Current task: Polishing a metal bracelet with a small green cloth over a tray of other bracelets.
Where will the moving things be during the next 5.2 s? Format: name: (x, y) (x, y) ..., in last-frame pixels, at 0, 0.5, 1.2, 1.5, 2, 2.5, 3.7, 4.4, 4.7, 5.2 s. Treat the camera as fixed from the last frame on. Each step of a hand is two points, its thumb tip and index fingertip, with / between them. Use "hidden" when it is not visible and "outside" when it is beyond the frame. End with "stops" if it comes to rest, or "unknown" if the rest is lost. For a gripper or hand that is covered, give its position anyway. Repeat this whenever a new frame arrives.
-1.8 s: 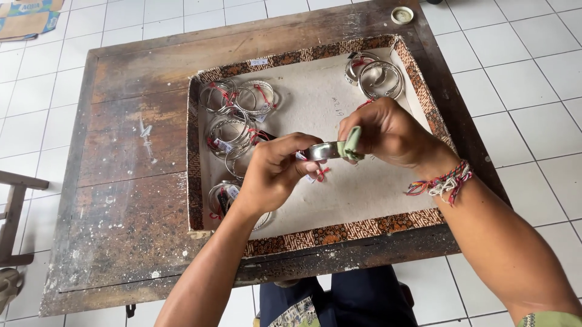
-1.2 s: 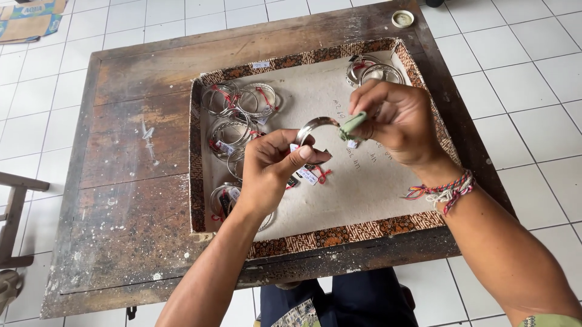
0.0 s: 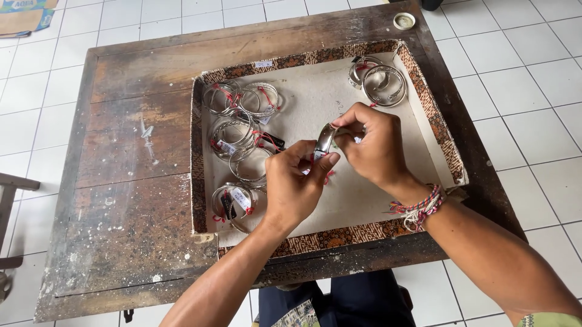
wide silver bracelet: (326, 141) (321, 141) (313, 141) (320, 146) (315, 137) (316, 139) (312, 135) (322, 140) (325, 142) (329, 137)
small green polishing cloth: (336, 138) (337, 135) (334, 139) (338, 143) (334, 139) (334, 140) (334, 135) (339, 138) (338, 137) (343, 127)
left hand: (336, 155)/(328, 154) (333, 155)/(324, 161) (329, 146)/(325, 159) (337, 152)/(333, 164) (334, 146)/(333, 155) (336, 151)/(331, 155) (325, 144)/(323, 150) (331, 150)/(327, 153) (336, 154)/(329, 159) (332, 153)/(325, 142)
right hand: (339, 132)/(336, 127) (333, 135)/(327, 126) (333, 141)/(327, 136) (339, 138)/(344, 146) (331, 143)/(331, 129) (333, 138)/(331, 134) (328, 131)/(330, 130) (343, 125)/(343, 136) (342, 122)/(341, 133) (335, 129)/(337, 138)

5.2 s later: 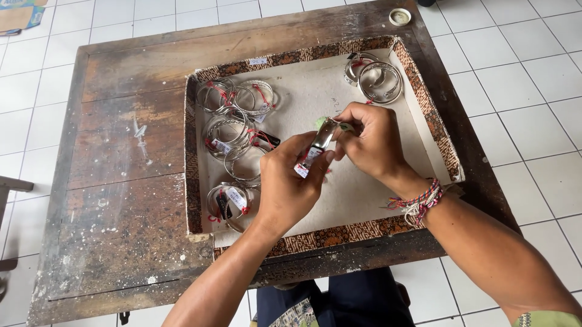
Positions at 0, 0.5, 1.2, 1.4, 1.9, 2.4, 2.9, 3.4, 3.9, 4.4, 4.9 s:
wide silver bracelet: (325, 135) (326, 143) (315, 142) (313, 134) (316, 137) (321, 137) (319, 136) (319, 142) (316, 143) (314, 139) (311, 136)
small green polishing cloth: (338, 125) (323, 123) (322, 140) (332, 130) (326, 139) (337, 132) (337, 133) (332, 138) (330, 139) stops
left hand: (327, 152)/(321, 140) (328, 151)/(325, 142) (324, 151)/(320, 146) (314, 146)/(310, 139) (319, 146)/(315, 140) (327, 151)/(319, 145) (325, 148)/(315, 146) (326, 153)/(317, 151) (323, 150)/(316, 149) (318, 146)/(311, 149) (318, 145)/(308, 144)
right hand: (330, 127)/(332, 136) (332, 123)/(326, 130) (326, 130)/(322, 132) (334, 123)/(330, 117) (336, 124)/(324, 130) (334, 134)/(327, 130) (324, 141)/(323, 127) (335, 130)/(329, 141) (331, 131)/(324, 120) (335, 125)/(329, 123) (322, 141)/(330, 135)

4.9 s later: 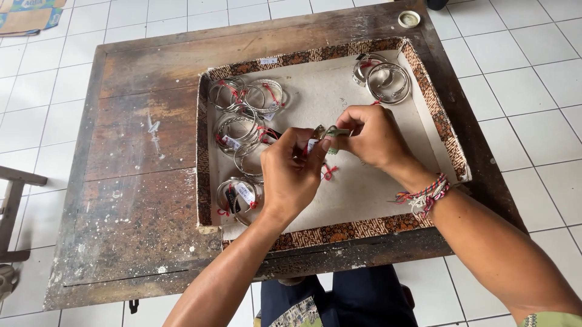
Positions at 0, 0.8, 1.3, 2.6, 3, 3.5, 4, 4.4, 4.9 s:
wide silver bracelet: (318, 134) (323, 137) (323, 138) (316, 132) (319, 136) (319, 134) (327, 130) stops
small green polishing cloth: (335, 134) (339, 135) (335, 135) (332, 134) (333, 134) (331, 132) (340, 120) stops
left hand: (325, 143)/(315, 141) (330, 145)/(319, 150) (326, 145)/(320, 143) (320, 137)/(311, 132) (325, 140)/(318, 138) (323, 141)/(320, 132) (329, 142)/(319, 127) (327, 144)/(323, 138) (332, 144)/(324, 139)
right hand: (329, 140)/(337, 134) (334, 137)/(343, 145) (332, 130)/(340, 123) (331, 136)/(335, 130) (331, 137)/(331, 134) (333, 136)/(330, 128) (349, 118)/(346, 118) (343, 118)/(335, 113) (346, 119)/(345, 111)

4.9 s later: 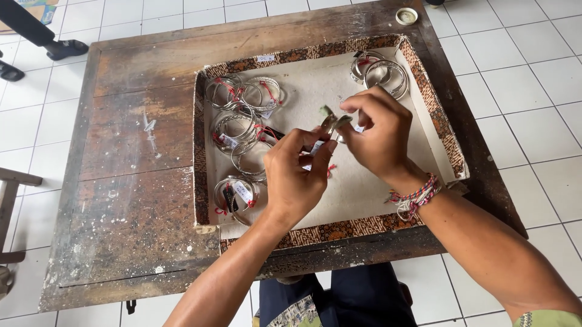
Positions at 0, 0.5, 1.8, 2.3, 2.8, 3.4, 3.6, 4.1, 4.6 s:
wide silver bracelet: (328, 127) (329, 130) (331, 135) (324, 123) (330, 125) (331, 144) (333, 140) (324, 132) (318, 115)
small green polishing cloth: (338, 121) (334, 122) (336, 129) (338, 126) (361, 120) (350, 139) (357, 139) (344, 131) (344, 114)
left hand: (331, 142)/(323, 138) (332, 143)/(322, 143) (335, 144)/(327, 143) (324, 137)/(319, 133) (311, 136)/(313, 125) (328, 146)/(334, 134) (319, 142)/(326, 129) (314, 136)/(323, 122) (304, 118)/(311, 104)
right hand: (345, 117)/(344, 109) (336, 131)/(331, 129) (340, 118)/(333, 116) (334, 130)/(332, 121) (361, 122)/(360, 114) (340, 143)/(347, 142) (346, 143)/(350, 145) (337, 134)/(341, 137) (337, 115)/(333, 120)

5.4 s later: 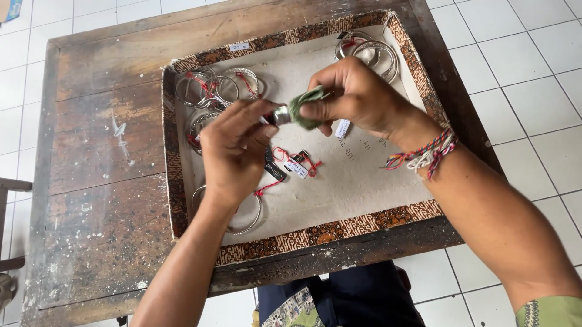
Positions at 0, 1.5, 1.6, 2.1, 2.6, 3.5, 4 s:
wide silver bracelet: (285, 114) (291, 132) (292, 127) (294, 113) (294, 111) (301, 136) (281, 108)
small green polishing cloth: (307, 107) (309, 132) (318, 124) (331, 109) (330, 111) (314, 136) (311, 126)
left hand: (276, 124)/(277, 109) (295, 138)/(299, 123) (284, 130)/(287, 117) (274, 124)/(281, 114) (274, 124)/(284, 111) (301, 146)/(302, 135) (281, 123)/(284, 130)
right hand: (301, 116)/(308, 118) (304, 136)/(321, 131) (314, 134)/(322, 131) (323, 119)/(316, 111) (325, 121)/(319, 115) (304, 144)/(306, 142) (290, 133)/(296, 128)

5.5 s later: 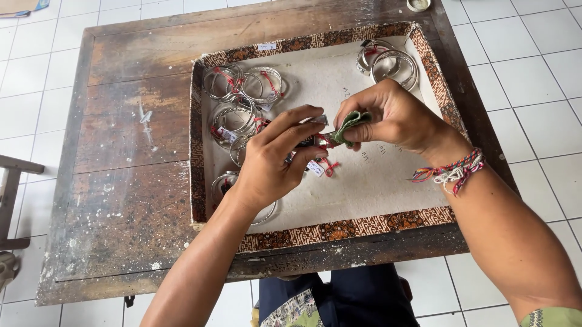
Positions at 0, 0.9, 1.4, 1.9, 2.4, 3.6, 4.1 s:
wide silver bracelet: (322, 132) (321, 133) (318, 146) (314, 139) (318, 135) (321, 119) (322, 127)
small green polishing cloth: (350, 126) (334, 137) (336, 143) (343, 145) (341, 123) (349, 111) (345, 112)
left hand: (326, 146)/(324, 127) (322, 145)/(328, 134) (322, 149)/(327, 137) (300, 137)/(309, 128) (312, 140)/(316, 127) (323, 133)/(312, 123) (319, 132)/(315, 128)
right hand: (340, 138)/(341, 133) (318, 150)/(341, 149) (328, 157)/(339, 155) (335, 159)/(322, 150) (335, 133)/(336, 137) (331, 106)/(334, 106) (328, 112)/(333, 112)

